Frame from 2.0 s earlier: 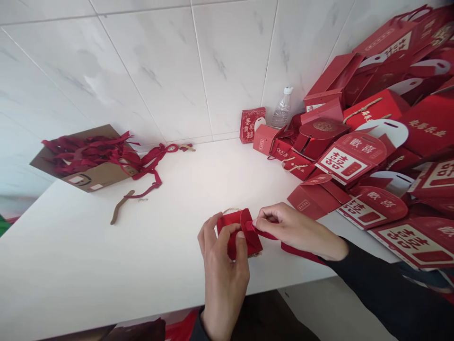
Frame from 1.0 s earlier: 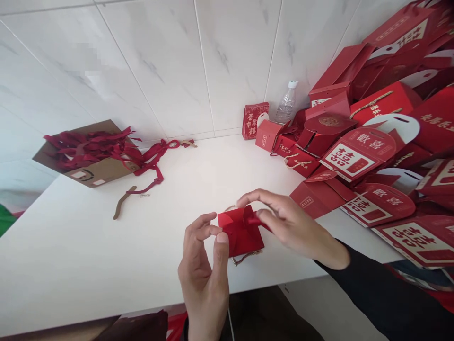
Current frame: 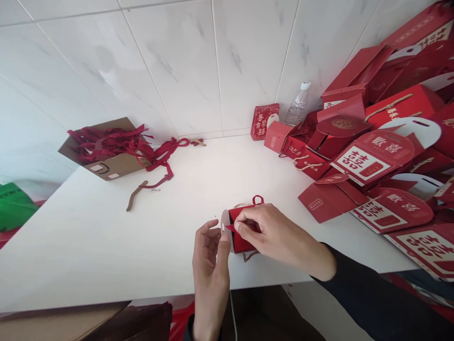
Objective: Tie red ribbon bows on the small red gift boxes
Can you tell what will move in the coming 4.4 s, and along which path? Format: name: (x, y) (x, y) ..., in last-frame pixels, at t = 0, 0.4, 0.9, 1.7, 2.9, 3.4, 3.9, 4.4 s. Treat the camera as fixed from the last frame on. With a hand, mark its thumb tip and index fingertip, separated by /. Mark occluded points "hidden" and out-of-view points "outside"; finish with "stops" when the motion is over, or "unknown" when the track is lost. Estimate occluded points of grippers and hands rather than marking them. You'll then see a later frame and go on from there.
small red gift box: (242, 230) (242, 231) (247, 228) (251, 227) (255, 227) (264, 247) (263, 246) (268, 248)
red satin ribbon: (243, 218) (239, 218) (220, 228) (233, 231) (245, 224) (260, 224) stops
left hand: (226, 231)/(219, 223) (220, 226)/(225, 224) (204, 226)/(205, 232) (223, 237)/(222, 227) (228, 221)/(237, 221) (259, 230)/(261, 237) (248, 216)/(255, 247) (250, 232)/(264, 229)
right hand: (238, 222)/(248, 238) (233, 221)/(239, 236) (244, 224)/(240, 209) (272, 219)/(264, 214) (275, 214)/(274, 214) (275, 221)/(268, 216) (278, 211)/(264, 197) (264, 222)/(259, 234)

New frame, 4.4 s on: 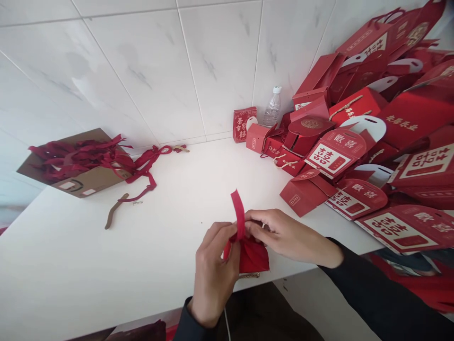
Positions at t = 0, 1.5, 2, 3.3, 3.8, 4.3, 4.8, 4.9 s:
red satin ribbon: (240, 225) (238, 234) (245, 238) (241, 248) (240, 244) (235, 236) (233, 231) (234, 240)
left hand: (232, 237)/(245, 232) (236, 236)/(241, 237) (234, 238)/(238, 229) (228, 244)/(233, 239) (213, 249)/(222, 245) (200, 212)/(204, 197) (213, 189)/(219, 183) (201, 207)/(215, 202)
right hand: (244, 225)/(241, 238) (244, 230)/(236, 232) (251, 215)/(249, 222) (270, 220)/(270, 233) (269, 226)/(266, 238) (277, 201)/(268, 188) (260, 183)/(250, 168) (276, 186)/(271, 178)

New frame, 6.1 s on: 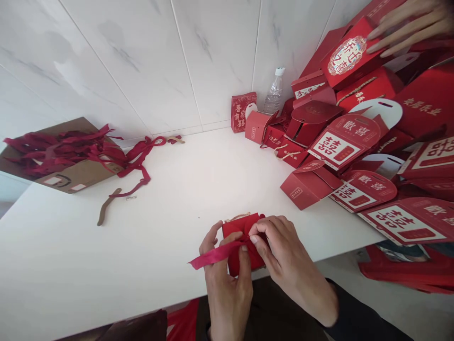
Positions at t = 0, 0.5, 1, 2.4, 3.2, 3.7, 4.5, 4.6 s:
red satin ribbon: (231, 248) (231, 248) (236, 240) (240, 235) (238, 241) (234, 226) (244, 230) (245, 231)
left hand: (240, 247)/(241, 233) (240, 245)/(243, 235) (228, 242)/(229, 234) (209, 228)/(221, 224) (211, 234)/(224, 234) (223, 219)/(234, 226) (246, 244)/(249, 243) (249, 248)/(250, 241)
right hand: (255, 235)/(255, 243) (256, 235)/(254, 243) (263, 231)/(255, 227) (270, 218)/(262, 215) (270, 220)/(265, 215) (261, 217)/(256, 214) (255, 226)/(243, 229) (257, 225)/(244, 229)

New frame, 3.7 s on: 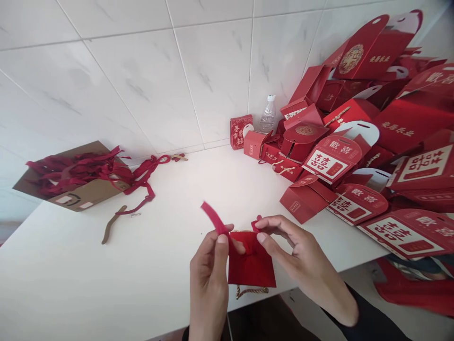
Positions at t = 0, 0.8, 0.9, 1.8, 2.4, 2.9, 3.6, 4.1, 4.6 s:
small red gift box: (250, 259) (251, 261) (251, 261) (251, 262) (253, 264) (256, 266) (260, 271) (258, 271) (257, 276)
red satin ribbon: (236, 241) (245, 244) (246, 245) (245, 246) (247, 252) (246, 250) (249, 249) (249, 249) (247, 257)
left hand: (225, 234)/(236, 241) (248, 258)/(250, 257) (250, 262)/(251, 256) (247, 256)/(252, 253) (232, 242)/(241, 249) (250, 251)/(251, 241) (251, 244)/(258, 254) (247, 242)/(255, 240) (255, 256)/(254, 251)
right hand: (261, 231)/(256, 228) (256, 240)/(245, 243) (257, 239)/(246, 243) (251, 245)/(242, 247) (265, 236)/(265, 242) (247, 254)/(243, 254) (263, 255)/(257, 254) (261, 246)/(258, 251) (260, 261)/(250, 247)

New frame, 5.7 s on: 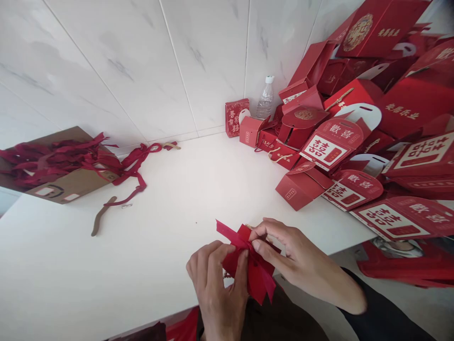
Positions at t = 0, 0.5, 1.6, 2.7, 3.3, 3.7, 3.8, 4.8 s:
red satin ribbon: (247, 248) (252, 258) (250, 257) (250, 264) (254, 269) (251, 266) (252, 267) (247, 263)
left hand: (237, 250)/(234, 246) (233, 265)/(238, 267) (223, 270)/(226, 271) (235, 268)/(243, 266) (236, 278)/(247, 264) (234, 275)/(240, 271) (232, 276)/(239, 274) (235, 275)/(240, 263)
right hand: (254, 240)/(254, 249) (264, 241)/(265, 252) (272, 238)/(276, 249) (265, 294)/(262, 297) (272, 275)/(267, 272) (268, 243)/(266, 250) (270, 244)/(269, 250) (257, 282)/(250, 286)

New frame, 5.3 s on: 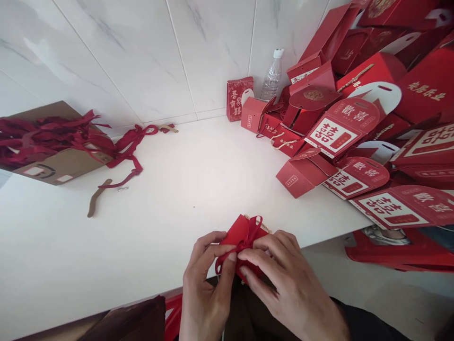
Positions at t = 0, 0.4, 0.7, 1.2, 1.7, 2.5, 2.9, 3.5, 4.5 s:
small red gift box: (245, 249) (245, 249) (248, 250) (249, 251) (249, 250) (247, 250) (248, 249) (252, 245) (257, 257)
red satin ribbon: (243, 246) (244, 248) (245, 250) (247, 250) (251, 248) (247, 248) (248, 248) (253, 244) (255, 258)
left hand: (232, 253)/(235, 250) (231, 251)/(235, 246) (233, 256)/(236, 246) (235, 259)/(239, 254) (238, 260)/(238, 249) (234, 260)/(243, 264) (230, 259)/(236, 261) (238, 257)/(249, 245) (237, 259)/(246, 261)
right hand: (249, 258)/(241, 259) (262, 272)/(259, 282) (269, 249)/(262, 244) (272, 241)/(271, 246) (274, 231)/(276, 237) (254, 229)/(259, 237) (260, 235)/(250, 224) (261, 264)/(254, 273) (260, 237)/(268, 246)

